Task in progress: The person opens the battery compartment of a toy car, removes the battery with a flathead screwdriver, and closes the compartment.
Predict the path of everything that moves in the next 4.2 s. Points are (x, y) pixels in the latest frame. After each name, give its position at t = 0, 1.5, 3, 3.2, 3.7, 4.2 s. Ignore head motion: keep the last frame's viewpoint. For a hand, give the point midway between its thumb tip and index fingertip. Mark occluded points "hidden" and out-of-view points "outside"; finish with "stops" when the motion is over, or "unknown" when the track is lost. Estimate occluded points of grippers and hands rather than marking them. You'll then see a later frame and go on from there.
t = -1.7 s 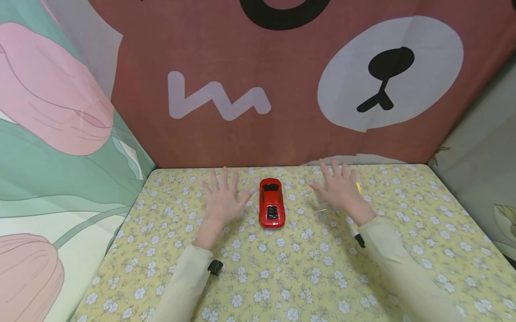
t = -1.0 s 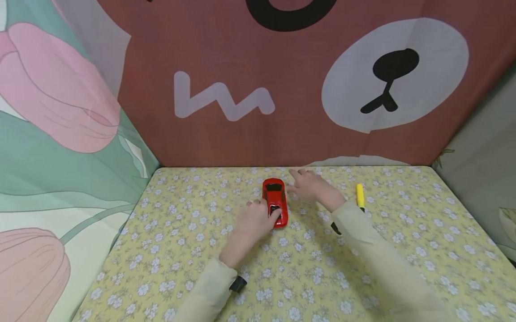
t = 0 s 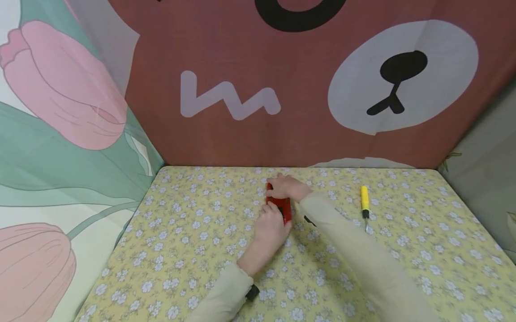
red toy car: (279, 203) (284, 200) (291, 191) (292, 189) (293, 184) (294, 183)
left hand: (283, 212) (274, 198) (276, 185) (276, 184) (275, 180) (276, 177)
right hand: (268, 186) (301, 202) (312, 181) (314, 179) (317, 176) (319, 175)

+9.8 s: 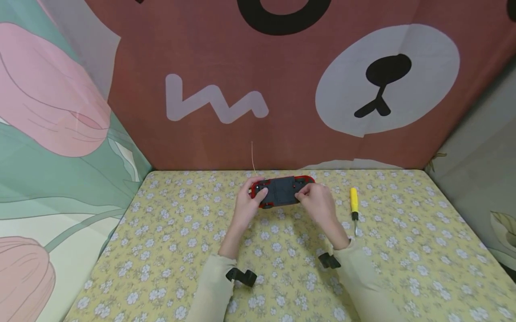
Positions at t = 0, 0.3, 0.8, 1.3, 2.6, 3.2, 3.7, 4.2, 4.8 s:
black battery cover: (282, 191) (282, 191) (280, 190) (280, 189) (295, 185) (314, 177) (328, 178) (330, 185) (327, 194)
right hand: (299, 197) (299, 197) (297, 194) (294, 189) (304, 178) (323, 169) (337, 169) (339, 176) (337, 188)

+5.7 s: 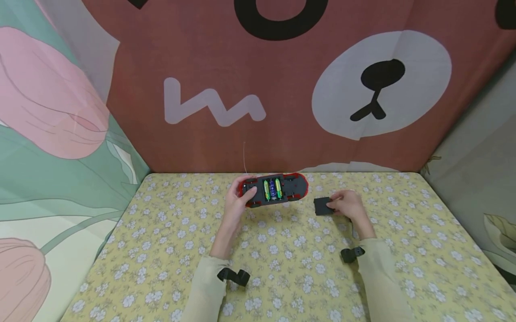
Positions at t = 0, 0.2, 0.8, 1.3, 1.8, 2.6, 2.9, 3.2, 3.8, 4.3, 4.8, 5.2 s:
yellow-handled screwdriver: (350, 211) (350, 211) (350, 211) (350, 211) (350, 211) (348, 207) (349, 205) (350, 196) (352, 163) (336, 151) (313, 155) (297, 161)
right hand: (331, 203) (333, 201) (342, 186) (349, 194) (355, 200) (352, 209) (353, 210) (354, 200) (356, 164) (341, 154) (319, 154) (301, 160)

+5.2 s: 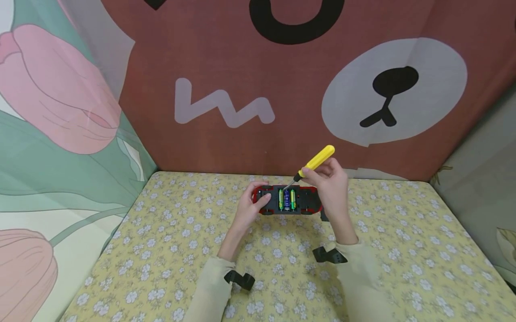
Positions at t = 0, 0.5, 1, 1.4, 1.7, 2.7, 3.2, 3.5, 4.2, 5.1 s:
yellow-handled screwdriver: (310, 166) (306, 171) (299, 174) (302, 172) (305, 171) (318, 170) (321, 170) (322, 169) (318, 169) (324, 170)
right hand: (310, 164) (305, 171) (295, 177) (295, 175) (297, 174) (311, 171) (313, 170) (314, 168) (310, 170) (316, 171)

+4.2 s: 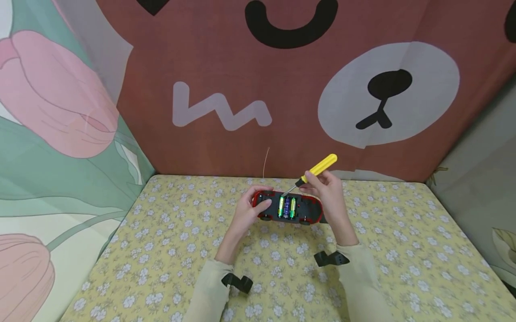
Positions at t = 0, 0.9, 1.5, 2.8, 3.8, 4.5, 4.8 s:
red toy car: (287, 207) (287, 206) (281, 198) (276, 194) stops
yellow-handled screwdriver: (315, 171) (320, 172) (314, 174) (298, 184) (305, 207) (313, 199) (308, 203)
left hand: (274, 195) (274, 194) (264, 188) (260, 186) stops
right hand: (307, 172) (313, 172) (306, 176) (291, 189) (291, 212) (300, 206) (296, 207)

